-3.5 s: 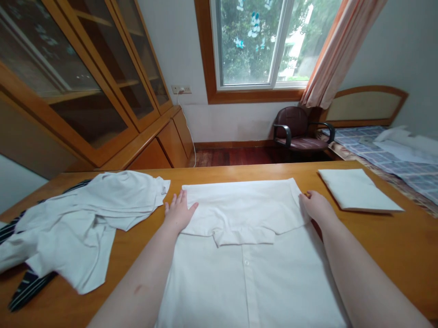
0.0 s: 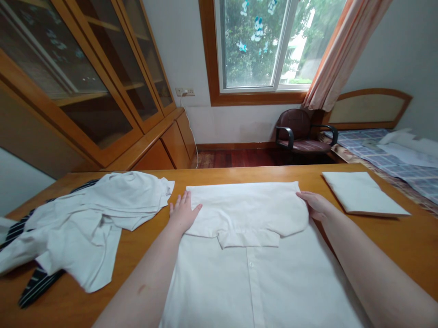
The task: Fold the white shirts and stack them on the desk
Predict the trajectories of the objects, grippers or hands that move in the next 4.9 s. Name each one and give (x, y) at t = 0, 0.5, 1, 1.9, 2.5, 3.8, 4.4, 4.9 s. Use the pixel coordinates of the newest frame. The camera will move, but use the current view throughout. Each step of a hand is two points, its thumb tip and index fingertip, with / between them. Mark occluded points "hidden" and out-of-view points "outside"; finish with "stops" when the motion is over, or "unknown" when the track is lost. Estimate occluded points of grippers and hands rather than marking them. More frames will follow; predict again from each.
right hand: (295, 196)/(294, 194) (297, 194)/(300, 201) (297, 187)/(298, 184) (294, 188)/(294, 182) (291, 191)/(289, 185) (291, 192)/(290, 185) (274, 202)/(273, 188) (284, 194)/(283, 188)

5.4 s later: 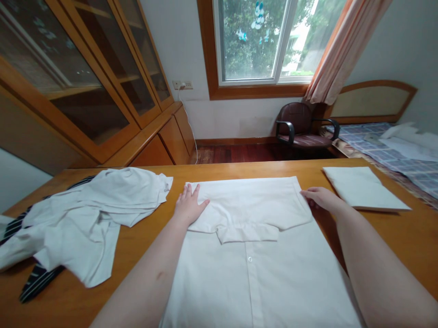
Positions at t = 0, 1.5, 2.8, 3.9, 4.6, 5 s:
right hand: (301, 192)/(305, 200) (280, 193)/(284, 181) (287, 198)/(290, 185) (274, 198)/(275, 183) (248, 190)/(252, 178) (270, 187)/(273, 175)

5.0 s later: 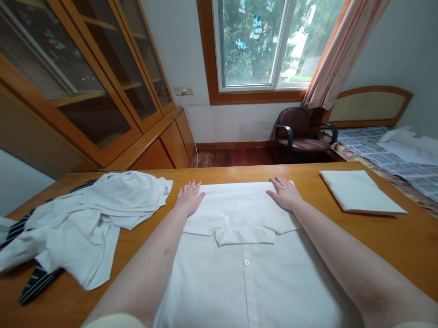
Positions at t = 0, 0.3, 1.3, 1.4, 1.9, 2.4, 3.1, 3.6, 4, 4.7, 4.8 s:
white button-up shirt: (244, 249) (243, 244) (243, 232) (243, 232) (245, 223) (247, 232) (246, 221) (247, 217) (247, 218) (241, 202) (240, 201)
left hand: (204, 192)/(200, 182) (205, 188)/(200, 179) (190, 176)/(188, 175) (190, 176)/(188, 175) (185, 168)/(183, 167) (178, 225)/(181, 211) (247, 259)/(246, 224) unknown
right hand: (267, 190)/(271, 178) (275, 184)/(279, 175) (284, 167)/(284, 169) (283, 167)/(285, 167) (289, 164)/(292, 161) (311, 206)/(305, 198) (256, 203)/(247, 195) (271, 204)/(257, 195) (269, 234)/(254, 223) (255, 215)/(246, 206) (255, 213)/(246, 207)

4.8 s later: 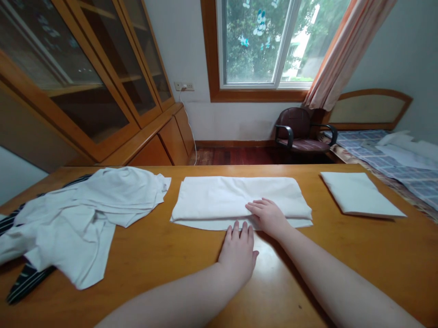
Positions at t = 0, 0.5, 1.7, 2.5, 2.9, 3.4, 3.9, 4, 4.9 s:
left hand: (259, 252)/(254, 229) (258, 252)/(252, 228) (245, 230)/(247, 231) (244, 229)/(247, 229) (251, 234)/(248, 229) (249, 233)/(248, 229) (201, 201)/(196, 198) (185, 194)/(180, 194) (187, 198)/(184, 199)
right hand: (255, 214)/(246, 207) (256, 223)/(245, 220) (304, 207)/(312, 221) (300, 217)/(305, 218) (303, 220)/(314, 221) (283, 204)/(287, 191) (270, 203)/(273, 189) (269, 202)/(272, 188) unknown

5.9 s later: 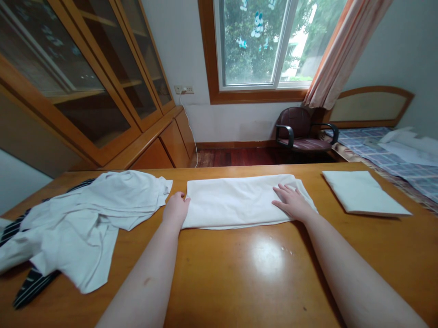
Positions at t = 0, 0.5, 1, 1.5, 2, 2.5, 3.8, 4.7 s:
left hand: (188, 198)/(183, 193) (190, 199)/(186, 192) (190, 206)/(185, 215) (192, 206)/(184, 211) (189, 205)/(180, 210) (188, 204)/(186, 197) (211, 203)/(204, 190) (211, 203)/(204, 190)

